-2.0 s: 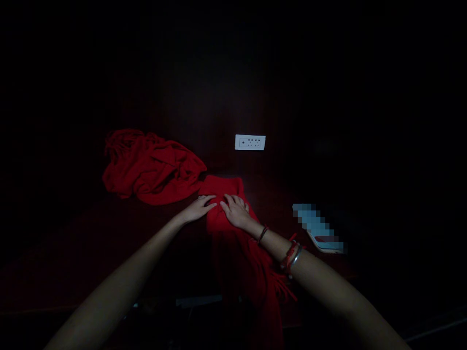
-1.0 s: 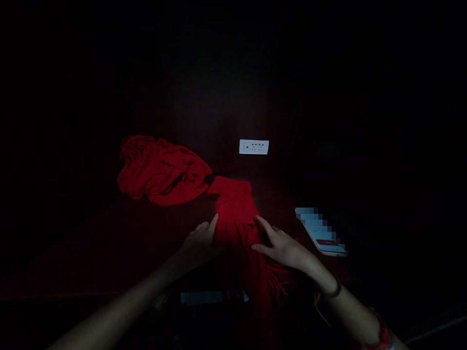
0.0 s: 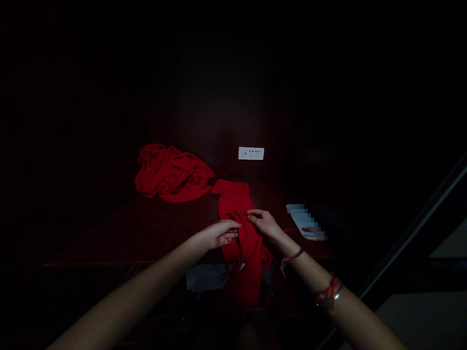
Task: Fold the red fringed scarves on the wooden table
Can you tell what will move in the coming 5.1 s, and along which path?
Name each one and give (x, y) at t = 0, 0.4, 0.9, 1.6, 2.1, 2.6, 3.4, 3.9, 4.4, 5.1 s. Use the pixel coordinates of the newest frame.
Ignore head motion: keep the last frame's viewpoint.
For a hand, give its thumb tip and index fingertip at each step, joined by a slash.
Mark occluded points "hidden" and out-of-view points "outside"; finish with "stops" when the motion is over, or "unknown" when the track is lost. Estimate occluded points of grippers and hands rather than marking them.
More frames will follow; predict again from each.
left hand: (240, 225)/(238, 225) (237, 224)/(232, 224) (226, 240)/(228, 224) (230, 242)/(223, 239) (224, 238)/(219, 240) unknown
right hand: (249, 217)/(247, 212) (254, 226)/(246, 215) (249, 228)/(249, 215) (256, 237)/(251, 225) (255, 240)/(252, 228) (256, 244)/(251, 222) (270, 242)/(255, 225) (271, 245)/(253, 234) (262, 220)/(259, 217) (259, 230)/(252, 222)

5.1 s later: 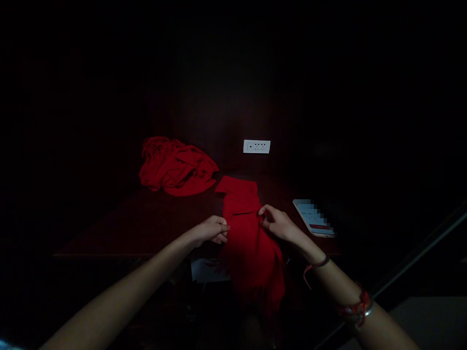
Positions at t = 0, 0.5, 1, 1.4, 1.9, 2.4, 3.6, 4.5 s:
red fringed scarf: (247, 236) (244, 231) (246, 223) (244, 222) (242, 224) (241, 224) (242, 226) (242, 229)
left hand: (232, 229)/(227, 232) (238, 204)/(235, 196) (238, 191)/(236, 196) (226, 192)/(227, 188) (219, 199)/(226, 194) (227, 193)/(230, 190) (233, 189)/(233, 190) (238, 196)/(233, 197)
right hand: (264, 225)/(257, 217) (249, 198)/(247, 194) (249, 189)/(249, 190) (251, 188)/(251, 189) (247, 191)/(245, 188) (248, 186)/(248, 183) (247, 188)/(246, 184) (249, 191)/(255, 182)

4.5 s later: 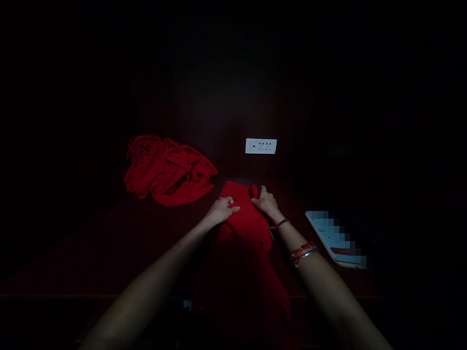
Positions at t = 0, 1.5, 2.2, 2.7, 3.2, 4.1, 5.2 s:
red fringed scarf: (243, 248) (247, 244) (250, 246) (249, 252) (257, 252) (254, 252) (251, 254)
left hand: (238, 207)/(232, 209) (230, 206)/(227, 204) (222, 202)/(223, 201) (223, 205)/(230, 199) (222, 204)/(222, 203) (230, 204)/(228, 205) (231, 207)/(231, 203)
right hand: (252, 199)/(259, 188) (256, 205)/(260, 187) (255, 203)/(260, 186) (266, 229)/(260, 211) (275, 230)/(267, 217) (228, 233)/(225, 228) (235, 244)/(229, 245)

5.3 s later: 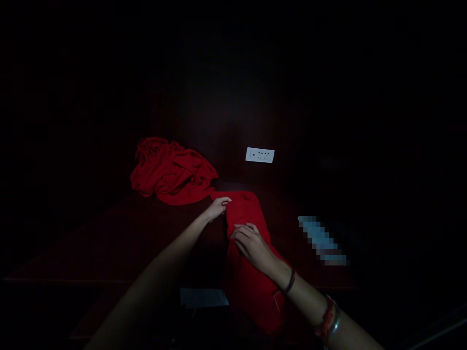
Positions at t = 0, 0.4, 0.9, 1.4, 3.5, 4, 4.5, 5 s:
red fringed scarf: (250, 252) (252, 250) (251, 249) (249, 250) (246, 242) (248, 245) (247, 244) (251, 237)
left hand: (231, 209)/(233, 205) (237, 207)/(232, 208) (219, 199)/(217, 201) (241, 229)/(240, 207) unknown
right hand: (235, 241)/(230, 242) (256, 236)/(252, 228) (259, 221)/(253, 206) (262, 228)/(256, 220) (235, 213)/(238, 203) (262, 237)/(260, 231) (262, 217)/(260, 218) (257, 209)/(256, 213)

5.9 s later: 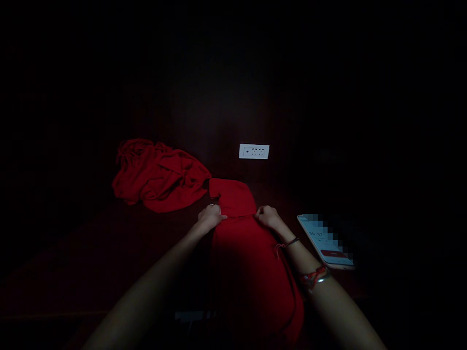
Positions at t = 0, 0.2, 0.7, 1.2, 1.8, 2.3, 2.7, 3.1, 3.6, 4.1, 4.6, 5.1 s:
red fringed scarf: (247, 247) (245, 247) (244, 248) (237, 247) (242, 249) (246, 252) (245, 259) (247, 263) (234, 251) (243, 255) (248, 251) (246, 249)
left hand: (225, 216)/(219, 217) (222, 214)/(217, 214) (217, 205)/(212, 211) (210, 203)/(213, 204) (219, 207)/(217, 196) (217, 254)/(216, 242) (220, 250)/(206, 260) (226, 259)/(214, 263) (211, 228)/(214, 232) (221, 222)/(215, 221) (221, 218)/(218, 216) (221, 205)/(221, 205)

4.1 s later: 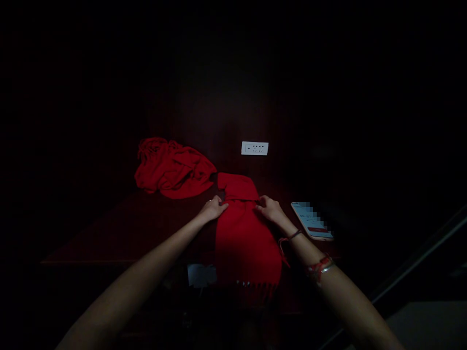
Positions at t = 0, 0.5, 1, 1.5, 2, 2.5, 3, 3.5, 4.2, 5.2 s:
left hand: (227, 206)/(221, 205) (227, 205)/(224, 203) (227, 193)/(226, 193) (220, 200)/(218, 200) (230, 197)/(227, 191) (230, 218)/(222, 203) unknown
right hand: (257, 209)/(258, 202) (264, 203)/(262, 199) (260, 197)/(260, 193) (264, 207)/(260, 203) (261, 201)/(262, 194) (257, 216)/(257, 202) (266, 219)/(267, 201) (261, 226)/(260, 203) unknown

